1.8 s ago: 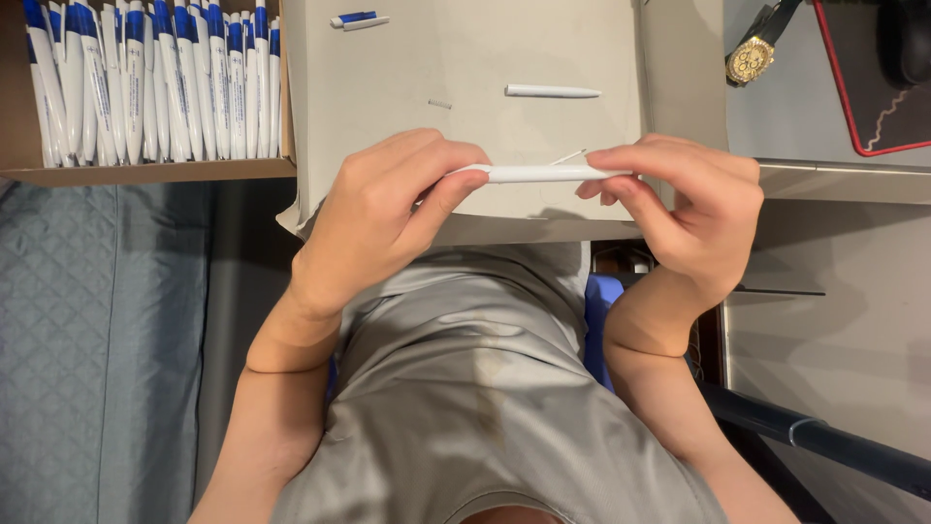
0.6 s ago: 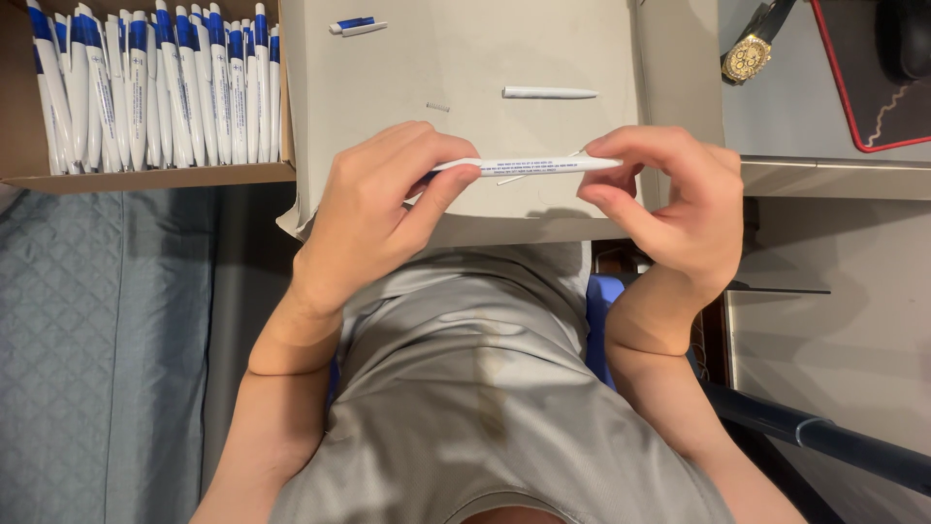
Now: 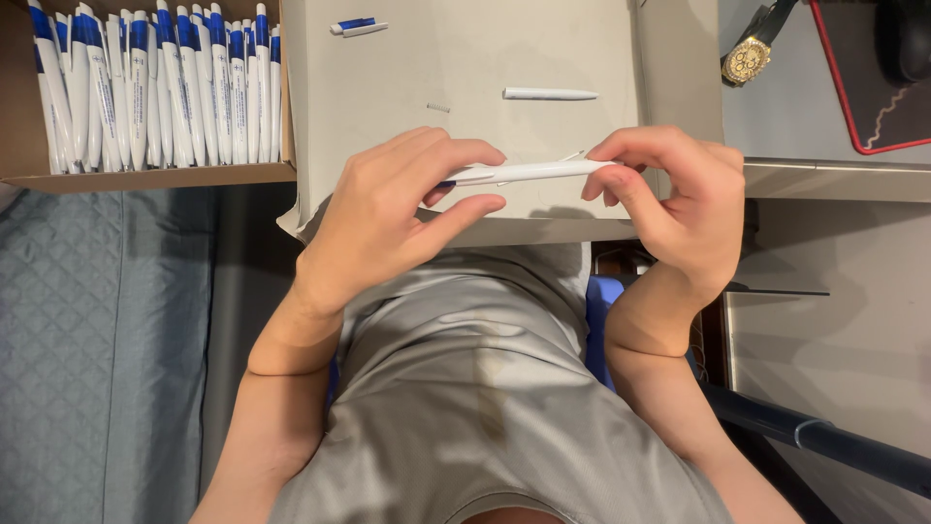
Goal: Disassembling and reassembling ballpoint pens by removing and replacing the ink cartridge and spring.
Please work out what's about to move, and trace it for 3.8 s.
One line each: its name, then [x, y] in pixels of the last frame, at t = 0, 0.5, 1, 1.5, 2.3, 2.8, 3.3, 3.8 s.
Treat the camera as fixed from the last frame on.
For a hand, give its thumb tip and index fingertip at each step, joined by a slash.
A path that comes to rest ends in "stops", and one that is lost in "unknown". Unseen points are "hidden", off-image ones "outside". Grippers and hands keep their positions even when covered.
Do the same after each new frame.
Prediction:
white and blue ballpoint pen: [515, 172] [516, 182] [517, 189] [518, 186] [521, 196] [516, 177] [517, 182] [506, 173]
left hand: [499, 193]/[493, 168] [494, 190]/[497, 175] [493, 189]/[495, 179] [475, 166]/[482, 174] [504, 202]/[505, 179] [486, 177]/[486, 176] [489, 180]/[486, 184] [463, 172]/[465, 146]
right hand: [603, 157]/[600, 161] [612, 155]/[600, 185] [622, 165]/[603, 206] [587, 186]/[588, 191] [622, 180]/[596, 218] [586, 180]/[591, 171] [591, 180]/[586, 183] [585, 176]/[576, 179]

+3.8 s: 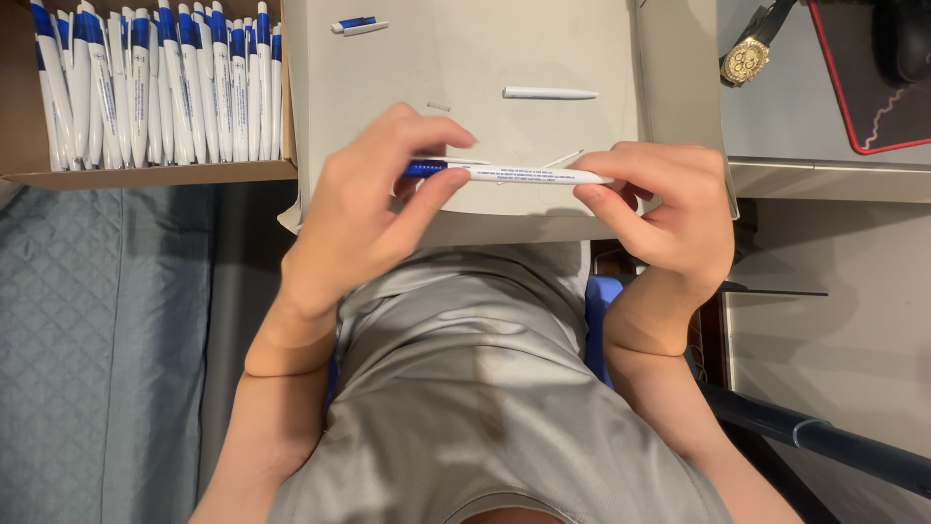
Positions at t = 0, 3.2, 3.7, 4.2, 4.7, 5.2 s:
thin white ink cartridge: [560, 160] [540, 170] [541, 171] [540, 129] [564, 137] [576, 156]
small metal spring: [438, 105] [438, 105] [451, 110] [465, 115] [478, 120] [464, 140]
left hand: [463, 172]/[464, 146] [408, 26]/[416, 48] [428, 112]/[424, 104] [424, 103]/[409, 105] [456, 109]/[442, 108] [438, 131]/[425, 142]
right hand: [584, 177]/[575, 179] [557, 171]/[565, 154] [582, 156]/[571, 164] [579, 145]/[590, 138] [596, 143]/[583, 137] [572, 164]/[580, 160]

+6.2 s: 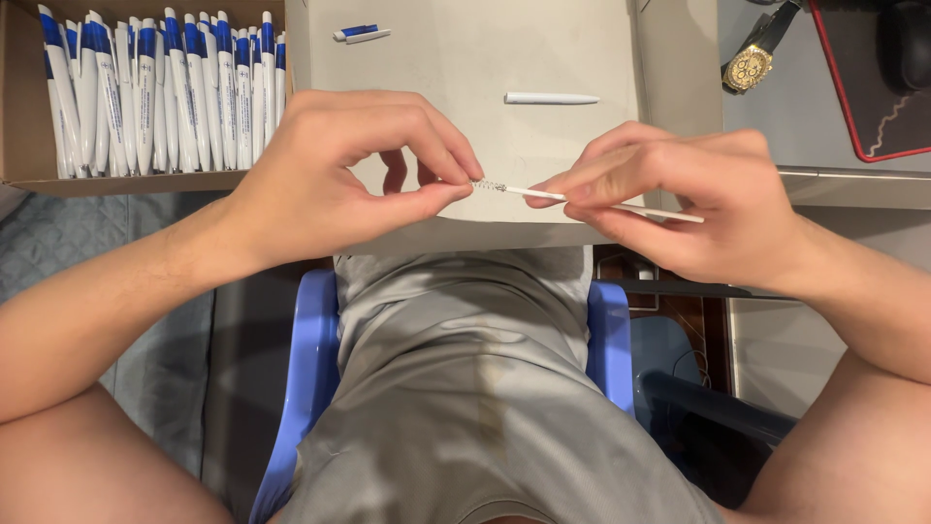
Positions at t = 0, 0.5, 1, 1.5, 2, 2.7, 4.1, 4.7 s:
thin white ink cartridge: [601, 202] [591, 204] [560, 183] [581, 178] [598, 156] [621, 126] [616, 155] [655, 136]
small metal spring: [489, 185] [500, 192] [508, 180] [525, 182] [552, 152] [587, 125] [585, 152] [607, 132]
left hand: [466, 182]/[452, 196] [487, 192]/[473, 199] [490, 179]/[480, 187] [502, 178]/[496, 187] [498, 186]/[503, 110] [460, 87]/[459, 48] [526, 83]/[532, 66] [535, 110]/[564, 107]
right hand: [578, 215]/[582, 210] [574, 215]/[577, 208] [561, 203]/[560, 174] [553, 188]/[536, 170] [561, 158]/[551, 147] [593, 126]/[579, 125] [592, 146]/[577, 149] [616, 131]/[608, 132]

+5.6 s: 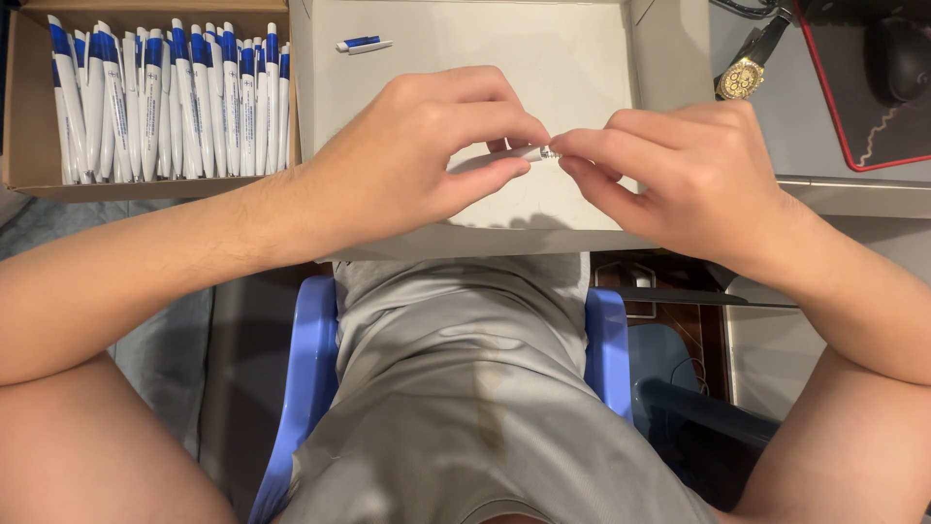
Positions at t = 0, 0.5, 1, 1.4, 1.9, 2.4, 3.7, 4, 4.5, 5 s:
white pen barrel: [500, 159] [499, 160] [511, 170] [529, 165] [544, 171] [560, 161] [621, 93] stops
blue pen top with white clip: [364, 44] [364, 44] [364, 44] [364, 44] [364, 44] [370, 43] [598, 231] [595, 223] [485, 210] [453, 212]
thin white ink cartridge: [556, 153] [569, 151] [586, 166] hidden hidden hidden hidden hidden hidden hidden
left hand: [530, 165]/[546, 146] [525, 165]/[542, 150] [529, 167]/[537, 163] [530, 174]/[536, 161] [512, 156]/[516, 113] [336, 22]/[346, 30] [573, 234]/[610, 237] [588, 248]/[581, 229] [483, 237]/[457, 232] [401, 238]/[355, 236]
right hand: [575, 137]/[566, 145] [599, 141]/[565, 138] [577, 151]/[559, 142] [548, 191]/[567, 137] [551, 183]/[567, 179] [577, 183]/[544, 120] [629, 101]/[618, 38] stops

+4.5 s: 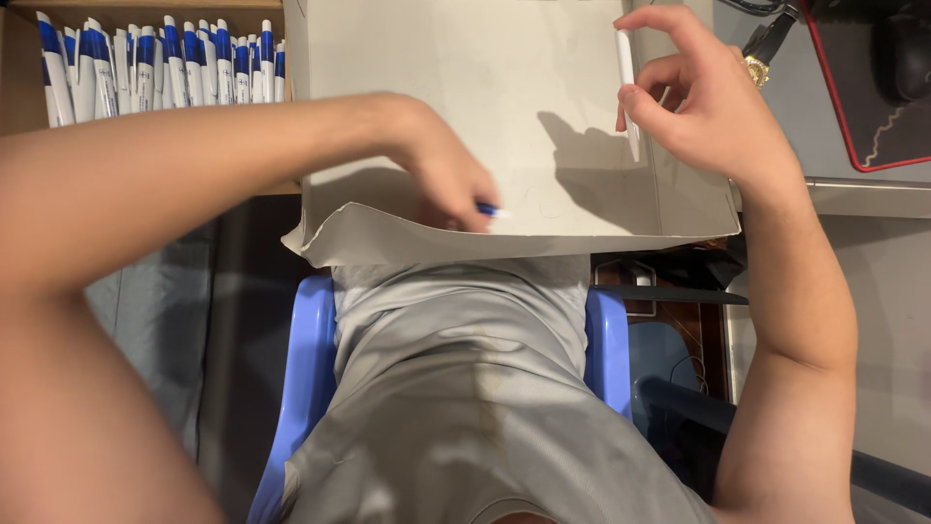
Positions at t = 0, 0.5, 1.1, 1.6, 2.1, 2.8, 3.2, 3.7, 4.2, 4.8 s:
white pen barrel: [628, 92] [630, 93] [630, 89] [633, 89] [650, 75] [715, 185] [692, 190] [689, 182] [685, 201] [609, 191]
blue pen top with white clip: [487, 210] [454, 211] [415, 214] [567, 187] [446, 6] [400, 56] [424, 88] [430, 81] [427, 62] [464, 125]
left hand: [484, 237]/[458, 231] [401, 238]/[354, 236] [450, 235]/[418, 260] [577, 218]/[556, 223] [526, 42]/[539, 44] [526, 109]/[414, 99] [543, 127]/[440, 128] [539, 122]/[442, 120] [530, 125]/[434, 90] [493, 164]/[475, 152]
right hand: [633, 97]/[623, 35] [636, 96]/[623, 37] [638, 96]/[623, 35] [642, 95]/[627, 34] [656, 76]/[651, 6] [712, 185]/[752, 97] [697, 191]/[720, 98] [691, 189]/[727, 97] [689, 206]/[710, 116] [621, 208]/[610, 149]

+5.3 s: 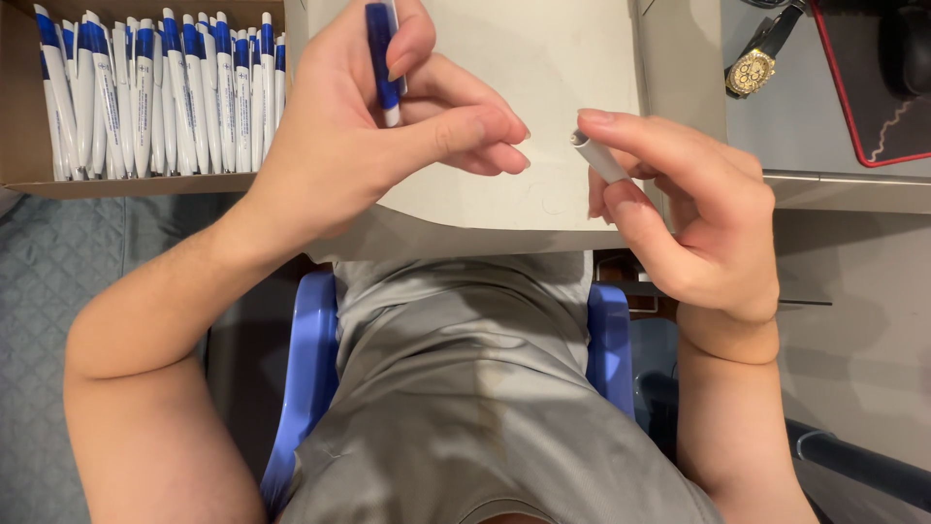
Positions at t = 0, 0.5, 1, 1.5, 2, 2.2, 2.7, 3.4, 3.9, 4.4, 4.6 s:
white pen barrel: [605, 166] [611, 167] [600, 173] [579, 180] [574, 200] [577, 209] [545, 196] [545, 202] [532, 206] [540, 207] [540, 209]
blue pen top with white clip: [384, 55] [449, 95] [493, 154] [497, 165] [502, 193] [503, 209] [435, 199] [452, 207] stops
left hand: [503, 118]/[402, 82] [463, 125]/[457, 106] [494, 157]/[502, 134] [503, 176]/[508, 151] [515, 210]/[525, 188] [526, 226]/[536, 192] [481, 197]/[476, 198] [502, 219]/[503, 192] [503, 223]/[495, 197] stops
right hand: [617, 180]/[591, 124] [602, 169]/[572, 132] [578, 171]/[568, 148] [561, 171]/[546, 156] [546, 205]/[549, 186] [553, 220]/[565, 195] [602, 196]/[607, 181] [611, 191]/[595, 218] [608, 191]/[585, 226] [632, 184]/[596, 238] [633, 187]/[596, 240]

